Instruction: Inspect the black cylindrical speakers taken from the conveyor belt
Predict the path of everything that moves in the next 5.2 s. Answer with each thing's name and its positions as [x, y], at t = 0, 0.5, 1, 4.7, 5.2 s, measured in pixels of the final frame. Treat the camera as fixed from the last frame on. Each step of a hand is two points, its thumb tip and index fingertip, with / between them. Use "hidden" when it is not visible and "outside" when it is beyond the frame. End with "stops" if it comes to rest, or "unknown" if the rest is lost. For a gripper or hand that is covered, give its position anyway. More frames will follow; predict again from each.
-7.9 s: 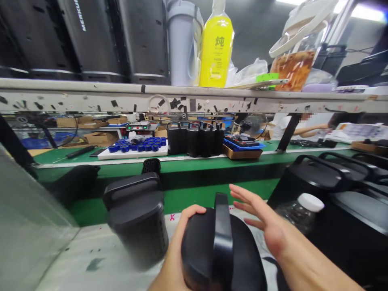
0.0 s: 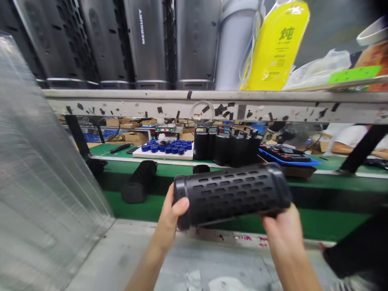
black speaker with handle: [230, 196] [237, 219] [249, 229] hidden hidden
left hand: [188, 200]/[185, 182] [240, 266]/[246, 236] [219, 218]/[235, 212] unknown
right hand: [271, 192]/[273, 191] [249, 179]/[232, 184] [264, 179]/[246, 180] unknown

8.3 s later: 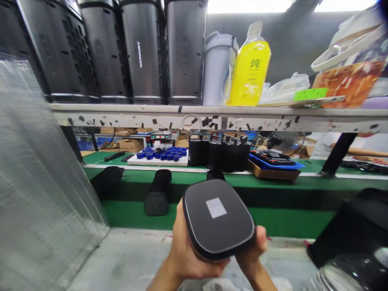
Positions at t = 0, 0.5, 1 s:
black speaker with handle: [218, 220] [228, 245] hidden

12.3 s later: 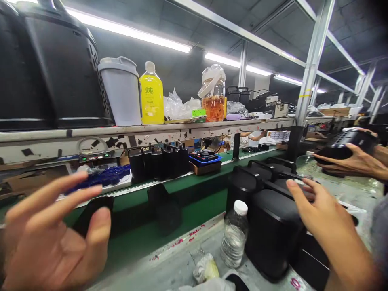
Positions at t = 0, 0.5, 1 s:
black speaker with handle: [274, 230] [241, 250] [194, 278]

